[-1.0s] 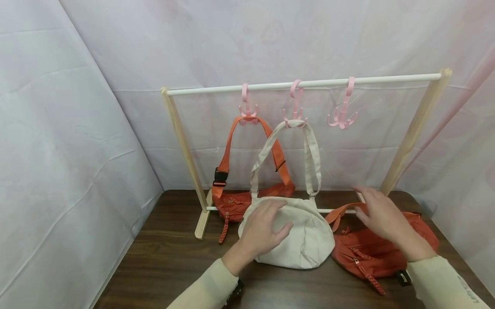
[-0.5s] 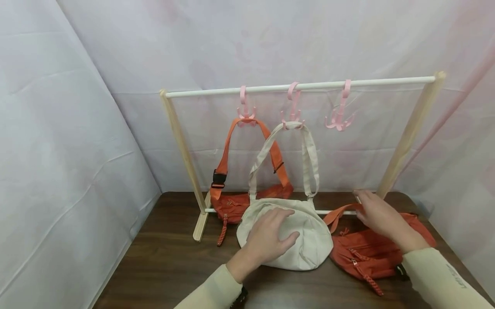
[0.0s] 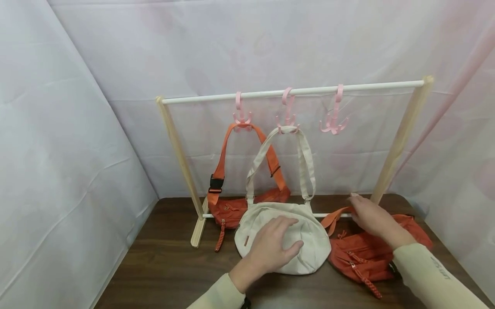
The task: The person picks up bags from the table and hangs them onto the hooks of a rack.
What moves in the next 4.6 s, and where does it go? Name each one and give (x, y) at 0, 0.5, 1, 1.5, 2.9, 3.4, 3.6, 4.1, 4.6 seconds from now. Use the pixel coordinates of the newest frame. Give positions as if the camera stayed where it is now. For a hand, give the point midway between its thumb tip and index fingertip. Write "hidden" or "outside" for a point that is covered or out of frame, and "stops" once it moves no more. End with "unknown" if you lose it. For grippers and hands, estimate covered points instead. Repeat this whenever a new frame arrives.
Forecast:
orange waist bag: (373, 251) (373, 251) (372, 250) (375, 250) (385, 256) (387, 262) (389, 262) (394, 266) (397, 267)
left hand: (300, 233) (303, 235) (304, 235) (307, 231) (368, 210) (379, 212) (383, 213) (392, 211) (394, 205)
right hand: (350, 209) (348, 216) (351, 217) (360, 208) (394, 203) (406, 201) (412, 199) (422, 191) (429, 183)

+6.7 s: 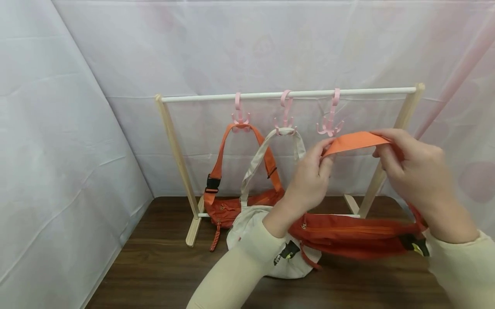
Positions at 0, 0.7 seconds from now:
orange waist bag: (354, 234) (330, 223)
left hand: (337, 145) (316, 126)
right hand: (379, 137) (348, 128)

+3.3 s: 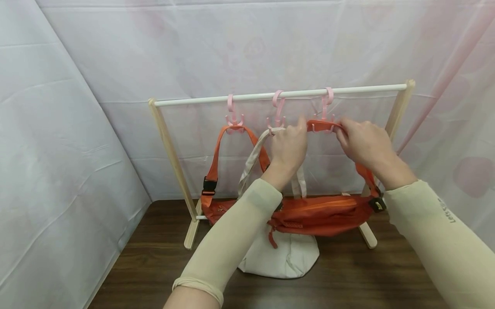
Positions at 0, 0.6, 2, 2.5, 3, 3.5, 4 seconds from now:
orange waist bag: (323, 215) (322, 218) (316, 215) (315, 214) stops
left hand: (298, 130) (305, 134) (297, 157) (292, 169) (287, 176) (278, 182) (267, 188)
right hand: (340, 132) (339, 134) (341, 148) (346, 158) (345, 167) (346, 174) (343, 186)

